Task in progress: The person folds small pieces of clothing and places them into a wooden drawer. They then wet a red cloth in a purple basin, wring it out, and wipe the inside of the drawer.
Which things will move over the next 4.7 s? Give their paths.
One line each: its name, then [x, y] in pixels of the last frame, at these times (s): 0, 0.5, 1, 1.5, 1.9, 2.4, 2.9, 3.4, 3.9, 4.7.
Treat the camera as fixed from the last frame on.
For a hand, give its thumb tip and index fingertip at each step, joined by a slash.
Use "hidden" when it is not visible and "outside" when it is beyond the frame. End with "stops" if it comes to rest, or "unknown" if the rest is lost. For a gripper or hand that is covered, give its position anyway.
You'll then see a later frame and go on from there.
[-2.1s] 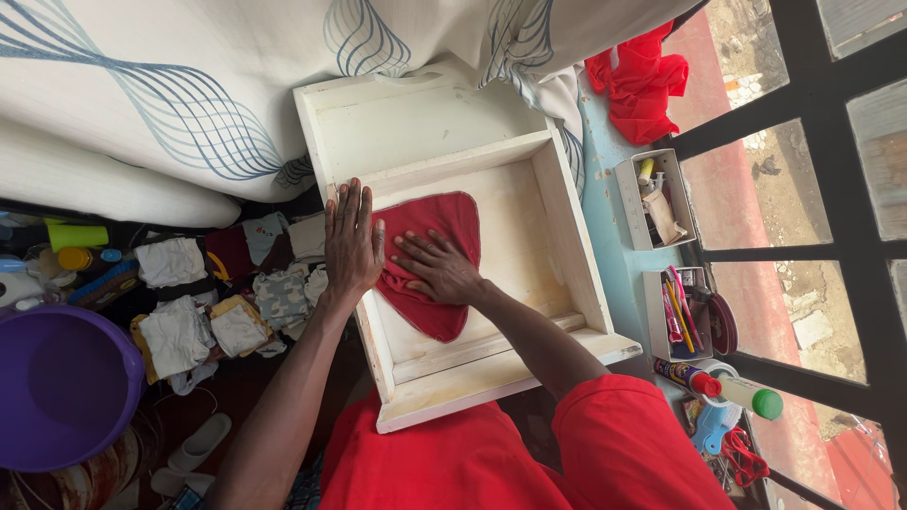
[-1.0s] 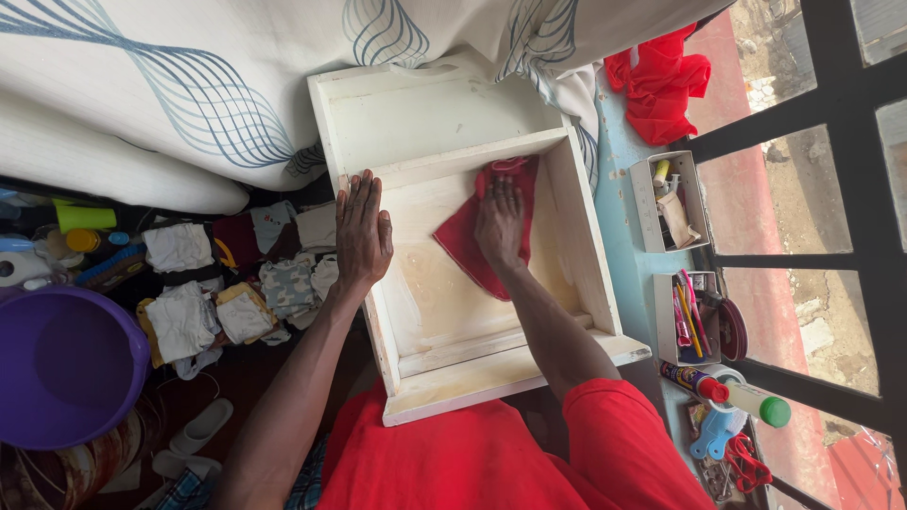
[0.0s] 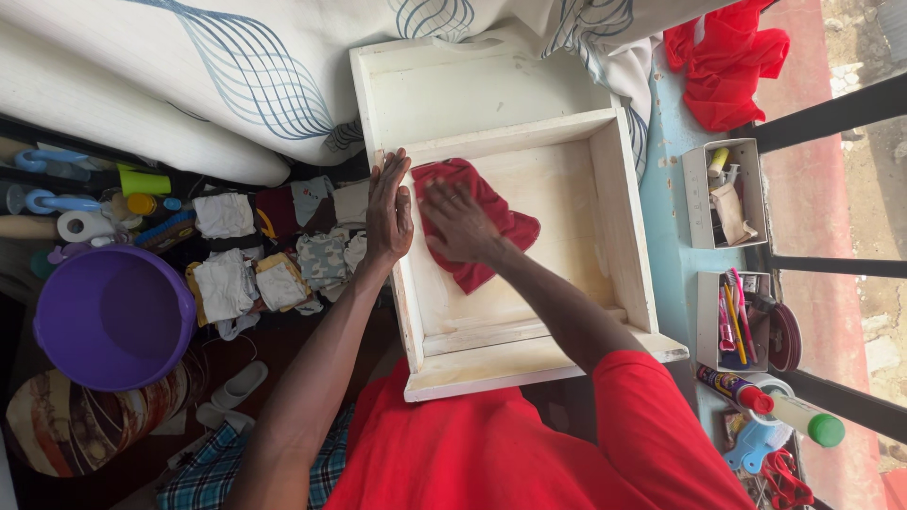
dark red cloth: [469, 221] [463, 229] [468, 240] [494, 245] [531, 216] [521, 204] [532, 232] [533, 211] [528, 208] [537, 206]
left hand: [403, 189]/[406, 159] [404, 188]/[406, 159] [477, 260]/[452, 256] [475, 241]/[467, 228] [530, 202]/[543, 187] [577, 206]/[569, 161] [549, 271]/[573, 238] [566, 202]/[570, 172] [574, 201]/[583, 163] [585, 212]/[590, 165]
right hand: [433, 238]/[428, 204] [435, 259]/[424, 228] [472, 298]/[472, 289] [587, 224]/[567, 208] [627, 188]/[623, 174] [631, 241]/[658, 195] [618, 235]/[661, 195] stops

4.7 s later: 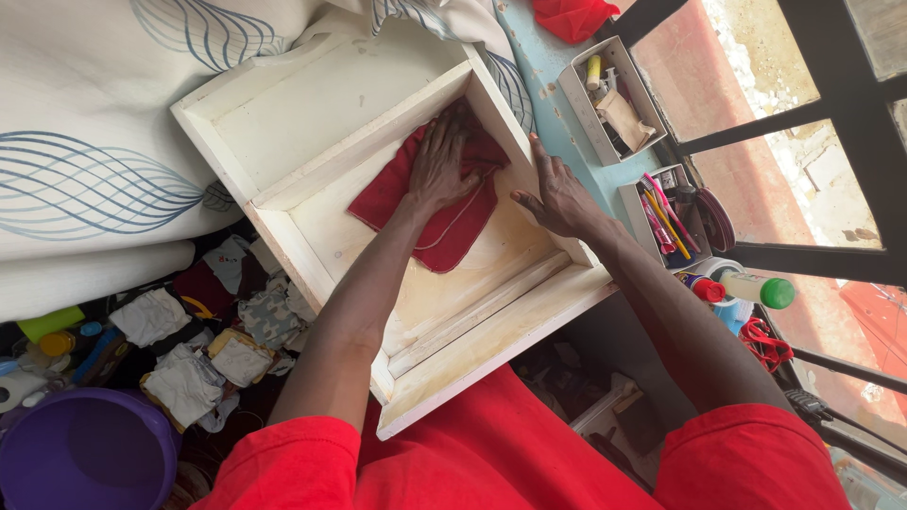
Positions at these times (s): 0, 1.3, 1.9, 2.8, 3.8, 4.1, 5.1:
dark red cloth: [431, 188] [468, 263] [453, 262] [387, 291] [446, 266] [460, 273] [401, 306]
left hand: [480, 174]/[464, 124] [511, 272]/[536, 237] [518, 267]/[541, 259] [409, 329]/[427, 318] [500, 262]/[517, 239] [504, 275]/[523, 247] [427, 327]/[464, 309]
right hand: [513, 196]/[537, 136] [519, 200]/[545, 137] [509, 203]/[540, 145] [571, 291]/[582, 277] [573, 292]/[582, 279] [571, 290]/[579, 277] [566, 288]/[574, 277]

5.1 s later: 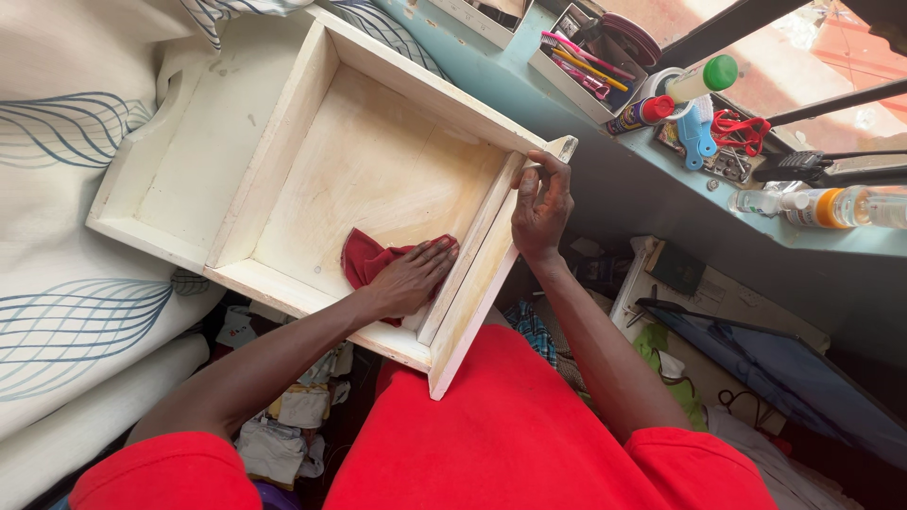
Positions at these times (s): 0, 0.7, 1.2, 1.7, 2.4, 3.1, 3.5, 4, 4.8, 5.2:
dark red cloth: [393, 269] [390, 221] [323, 280] [368, 293] [364, 277] [352, 288] [352, 288] [352, 288] [373, 254] [370, 279]
left hand: [433, 279]/[457, 246] [319, 220]/[282, 196] [266, 284]/[240, 267] [271, 280]/[241, 276] [278, 280]/[247, 279] [278, 282]/[249, 281] [247, 302]/[213, 304] [250, 298]/[216, 309] [250, 305]/[225, 306] [249, 305]/[226, 305]
right hand: [529, 170]/[532, 155] [397, 210]/[408, 187] [333, 299]/[325, 293] [401, 330]/[393, 315] [407, 338]/[388, 302] [405, 329]/[405, 331] [371, 336]/[367, 328] [186, 331]/[191, 318] [416, 270]/[415, 274] [406, 322]/[409, 321]

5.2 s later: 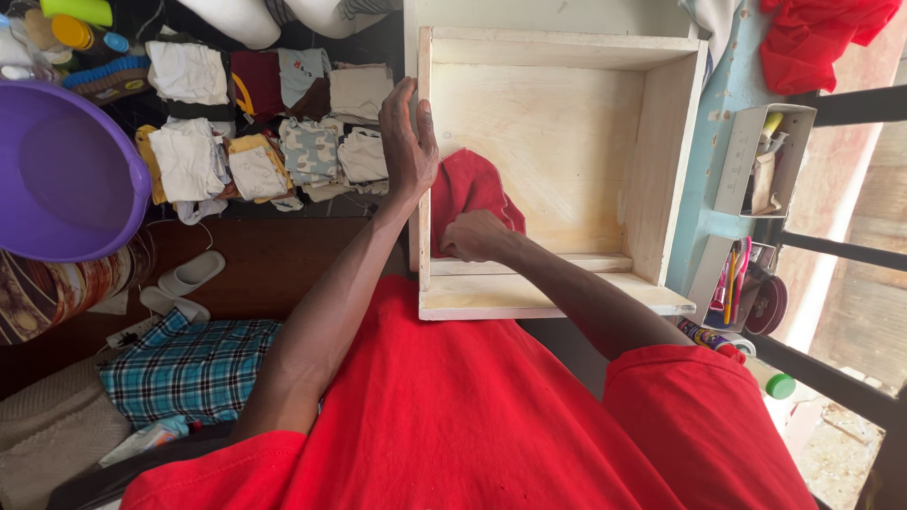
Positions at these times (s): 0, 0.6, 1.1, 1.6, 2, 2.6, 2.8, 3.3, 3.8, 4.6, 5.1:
dark red cloth: [473, 200] [474, 200] [478, 193] [536, 130] [533, 126] [525, 175] [560, 175] [590, 130] [602, 190] [570, 132] [571, 101]
left hand: [426, 105]/[412, 82] [425, 106]/[412, 85] [428, 104]/[417, 83] [431, 105]/[419, 85] [432, 103]/[423, 80] [512, 146]/[498, 98] [543, 179]/[533, 150] [601, 122]/[588, 109] [526, 138]/[521, 117] [509, 121]/[493, 94] [497, 113]/[486, 92]
right hand: [448, 251]/[447, 253] [452, 243]/[439, 188] [451, 217]/[442, 175] [514, 130]/[528, 92] [489, 121]/[536, 82] [549, 142]/[526, 139] [576, 138]/[554, 143] [624, 130]/[626, 125] [691, 171]/[704, 154] [555, 102]/[614, 92] [573, 106]/[625, 88]

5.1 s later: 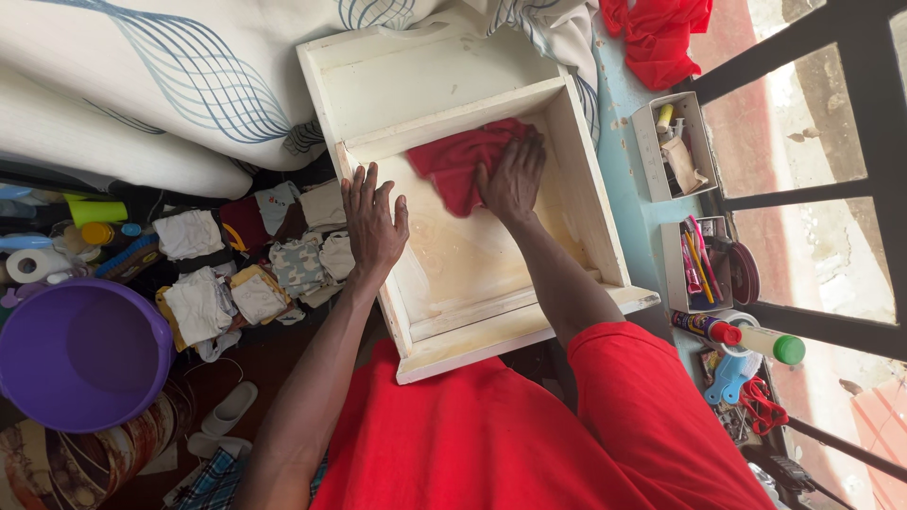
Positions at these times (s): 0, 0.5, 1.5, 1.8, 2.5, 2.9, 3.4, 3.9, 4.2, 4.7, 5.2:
dark red cloth: [473, 163] [430, 177] [416, 240] [413, 220] [404, 207] [403, 210] [411, 218] [403, 203] [419, 254] [424, 268] [424, 260]
left hand: [402, 196]/[390, 183] [382, 194]/[375, 173] [361, 197]/[360, 172] [359, 196]/[360, 171] [364, 193]/[361, 169] [362, 195]/[359, 170] [361, 195]/[357, 170] [366, 194]/[361, 170] [373, 194]/[360, 173] stops
right hand: [478, 166]/[515, 138] [423, 203]/[447, 160] [437, 287]/[422, 276] [400, 240]/[389, 204] [376, 207]/[370, 175] [385, 211]/[370, 173] [404, 233]/[380, 200] [381, 211]/[374, 174] [409, 284]/[393, 233] [407, 271]/[395, 246] [419, 298]/[394, 249]

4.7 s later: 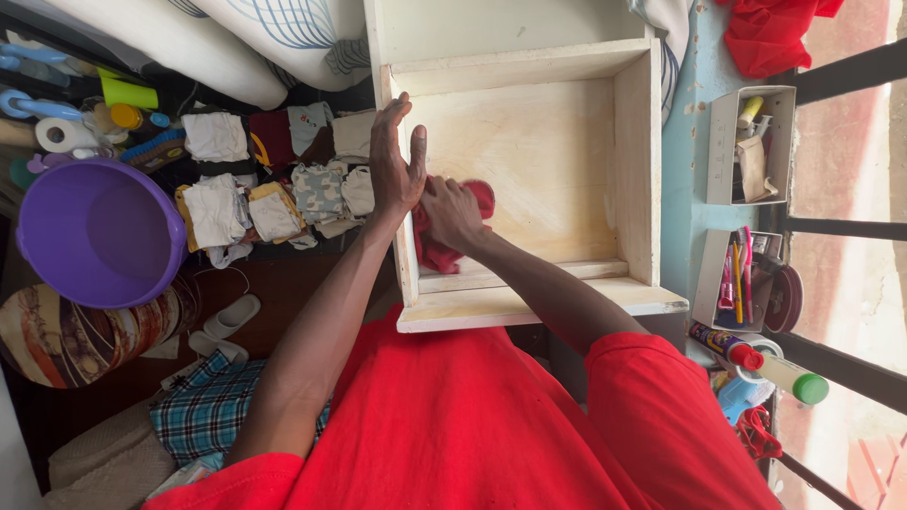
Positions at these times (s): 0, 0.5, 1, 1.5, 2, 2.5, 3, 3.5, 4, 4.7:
dark red cloth: [449, 222] [452, 214] [489, 213] [448, 211] [545, 141] [492, 150] [570, 155] [566, 234] [446, 228] [414, 163]
left hand: [423, 130]/[406, 104] [421, 128]/[403, 101] [419, 126]/[397, 98] [418, 132]/[403, 106] [409, 127]/[412, 105] [415, 128]/[412, 105] [431, 127]/[425, 104] [423, 125]/[420, 101] [356, 118]/[371, 99] [350, 88]/[377, 87]
right hand: [431, 221]/[425, 193] [438, 252]/[424, 196] [510, 253]/[475, 203] [438, 242]/[422, 191] [510, 156]/[547, 111] [493, 162]/[509, 109] [576, 184]/[580, 139] [566, 244]/[581, 244] [453, 239]/[440, 239] [396, 151]/[404, 126]

